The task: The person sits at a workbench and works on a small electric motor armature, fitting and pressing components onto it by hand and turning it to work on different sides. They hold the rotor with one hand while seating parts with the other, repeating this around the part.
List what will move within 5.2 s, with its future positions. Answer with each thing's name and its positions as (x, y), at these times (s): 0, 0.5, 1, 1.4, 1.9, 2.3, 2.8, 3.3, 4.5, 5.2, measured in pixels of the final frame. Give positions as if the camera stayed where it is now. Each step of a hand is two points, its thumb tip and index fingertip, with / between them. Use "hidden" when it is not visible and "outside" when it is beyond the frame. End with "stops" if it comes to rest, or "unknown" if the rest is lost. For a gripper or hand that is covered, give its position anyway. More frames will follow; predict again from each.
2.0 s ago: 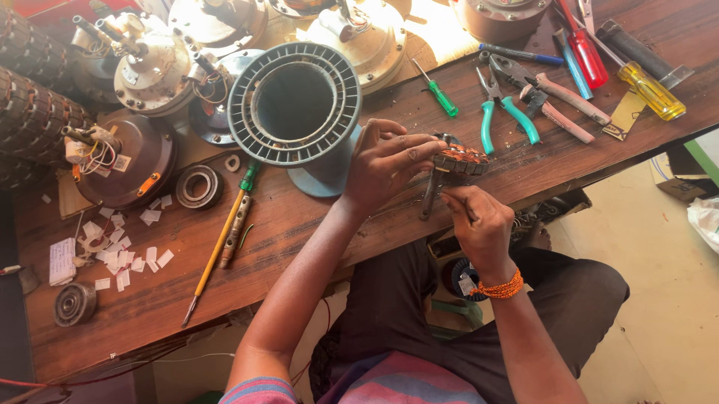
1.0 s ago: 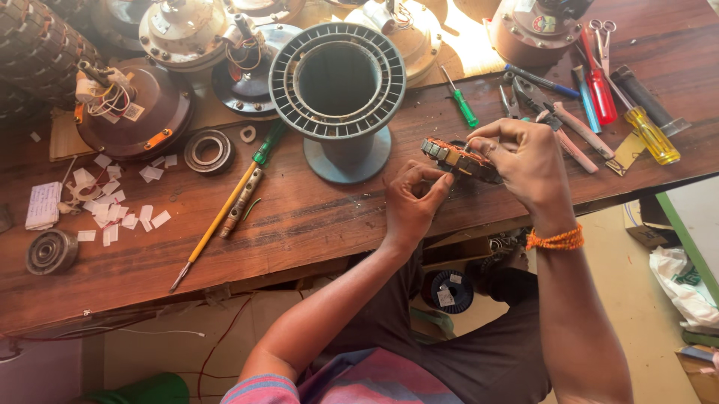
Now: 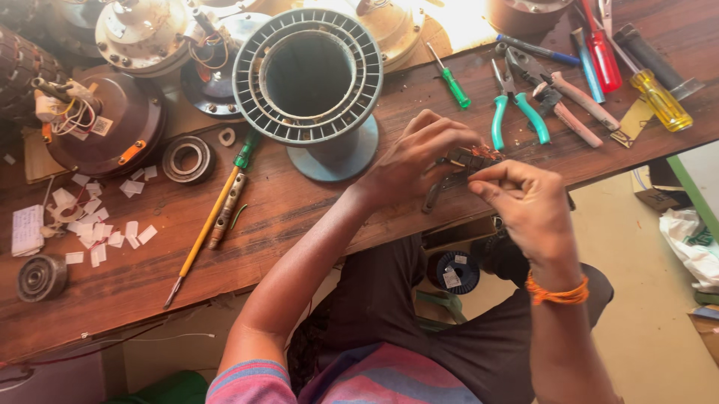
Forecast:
copper-wound motor armature on shaft: (463, 159) (465, 155) (453, 144) (450, 141) (459, 147) (462, 150) (460, 150) (460, 154) (456, 156) (455, 150)
left hand: (462, 171)/(482, 140) (452, 165)/(473, 135) (434, 175)/(444, 171) (439, 161)/(433, 156) (446, 170)/(449, 160) (444, 158)/(451, 142) (435, 160)/(448, 135) (433, 160)/(440, 142) (438, 172)/(463, 130) (457, 184)/(444, 185)
right hand: (477, 187)/(476, 180) (440, 180)/(442, 178) (483, 198)/(485, 190) (465, 126)/(470, 122) (490, 131)/(493, 128) (485, 135)/(487, 133) (482, 134)/(485, 131) (481, 132)/(486, 131) (443, 185)/(443, 179) (490, 223)/(490, 209)

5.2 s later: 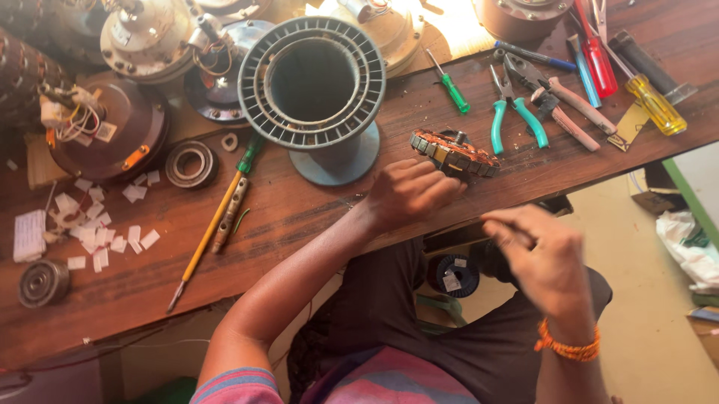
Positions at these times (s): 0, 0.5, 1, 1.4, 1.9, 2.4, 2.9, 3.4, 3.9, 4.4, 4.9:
left hand: (456, 187)/(444, 189) (445, 167)/(438, 174) (446, 170)/(441, 173) (454, 177)/(479, 147) (442, 184)/(449, 179) (437, 166)/(431, 170) (447, 169)/(444, 171) (443, 193)/(449, 175) (441, 174)/(440, 166) (450, 167)/(448, 172) (456, 171)/(452, 171)
right hand: (489, 226)/(489, 212) (463, 126)/(464, 119) (493, 160)/(494, 152) (478, 185)/(477, 175) (453, 201)/(455, 193) (456, 134)/(459, 129) (491, 164)/(493, 159) (452, 196)/(455, 195) (480, 176)/(483, 172) (489, 136)/(491, 131) (465, 186)/(468, 181)

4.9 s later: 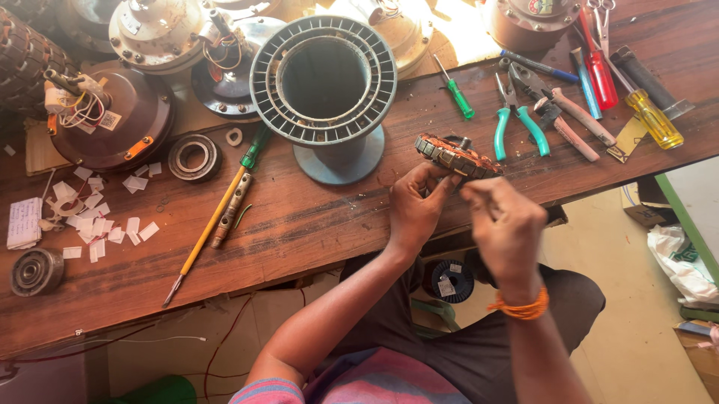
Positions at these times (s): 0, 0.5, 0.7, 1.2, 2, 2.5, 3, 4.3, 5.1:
left hand: (458, 176)/(454, 176) (455, 199)/(459, 189) (449, 180)/(447, 177) (453, 169)/(450, 174) (451, 195)/(456, 177) (449, 179)/(448, 174) (454, 170)/(452, 171) (440, 171)/(439, 171) (453, 169)/(447, 171)
right hand: (466, 191)/(470, 187) (484, 220)/(486, 214) (490, 181)/(491, 173) (490, 144)/(494, 137) (457, 206)/(462, 205) (487, 170)/(487, 164) (494, 146)/(495, 139) (469, 137)/(465, 131) (473, 179)/(479, 177)

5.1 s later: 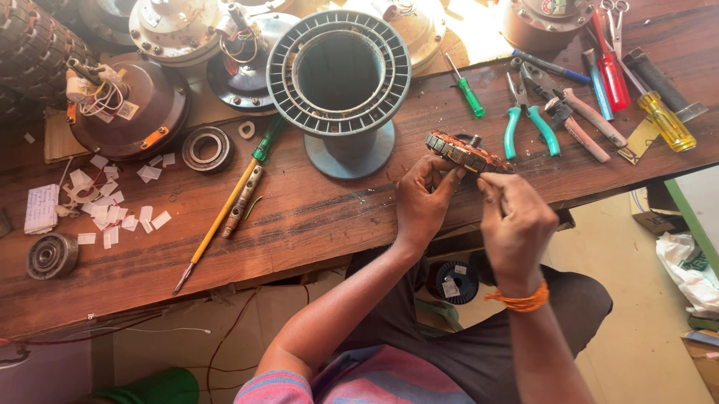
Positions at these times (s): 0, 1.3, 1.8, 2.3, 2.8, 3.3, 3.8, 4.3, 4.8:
left hand: (462, 169)/(456, 171) (460, 168)/(454, 172) (460, 171)/(456, 170) (461, 185)/(461, 175) (454, 170)/(452, 173) (458, 170)/(457, 171) (459, 168)/(456, 173) (434, 172)/(450, 152) (431, 173)/(440, 153)
right hand: (482, 178)/(489, 176) (499, 151)/(500, 144) (473, 185)/(475, 179) (503, 202)/(505, 194) (481, 128)/(483, 122) (506, 163)/(508, 155) (469, 188)/(471, 181) (457, 196)/(460, 184) (443, 199)/(445, 191)

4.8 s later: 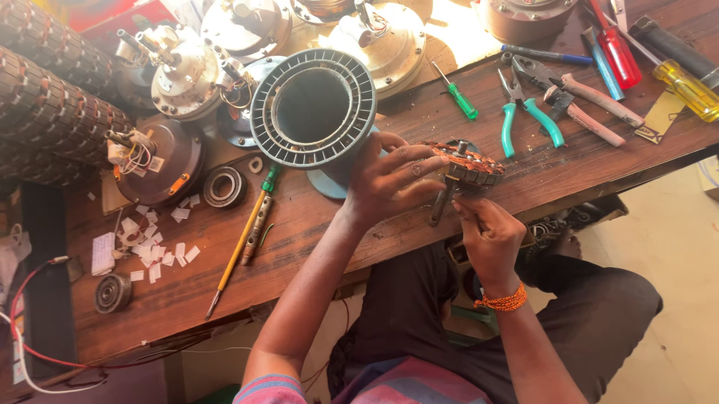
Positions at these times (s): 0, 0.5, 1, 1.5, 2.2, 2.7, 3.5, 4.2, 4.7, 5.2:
left hand: (439, 180)/(442, 161) (427, 180)/(427, 163) (430, 182)/(432, 164) (434, 182)/(440, 160) (437, 180)/(446, 162) (449, 180)/(448, 158) (450, 206)/(465, 201) (456, 180)/(458, 183) (462, 173)/(461, 179) (464, 180)/(465, 186)
right hand: (459, 204)/(460, 195) (457, 205)/(457, 197) (448, 209)/(450, 202) (450, 217)/(450, 210) (456, 222)/(455, 213) (466, 215)/(466, 208) (482, 230)/(478, 216) (485, 130)/(484, 125) (511, 124)/(512, 126) (524, 145)/(529, 145)

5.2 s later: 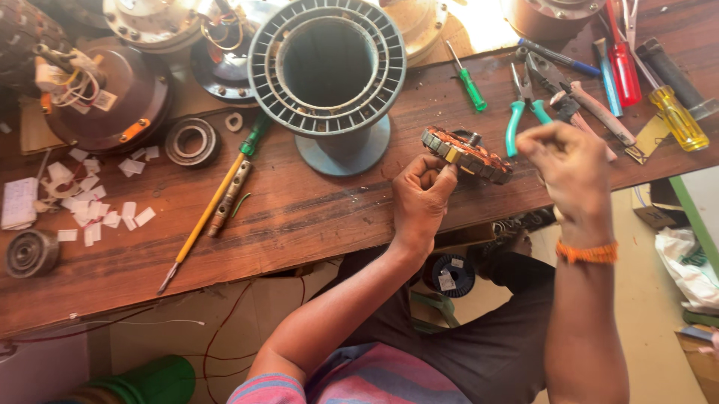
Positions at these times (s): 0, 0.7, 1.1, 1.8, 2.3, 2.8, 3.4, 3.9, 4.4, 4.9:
left hand: (454, 167)/(453, 174) (455, 193)/(475, 181) (457, 183)/(453, 177) (459, 165)/(455, 164) (457, 197)/(468, 176) (450, 166)/(447, 171) (457, 190)/(454, 183) (459, 194)/(472, 178) (457, 167)/(457, 156) (463, 167)/(462, 165)
right hand: (517, 141)/(520, 141) (458, 203)/(462, 200) (486, 166)/(491, 160) (504, 168)/(509, 163) (462, 212)/(466, 211) (486, 131)/(488, 126) (495, 187)/(501, 183) (472, 223)/(476, 217) (476, 127)/(476, 119) (504, 183)/(506, 177)

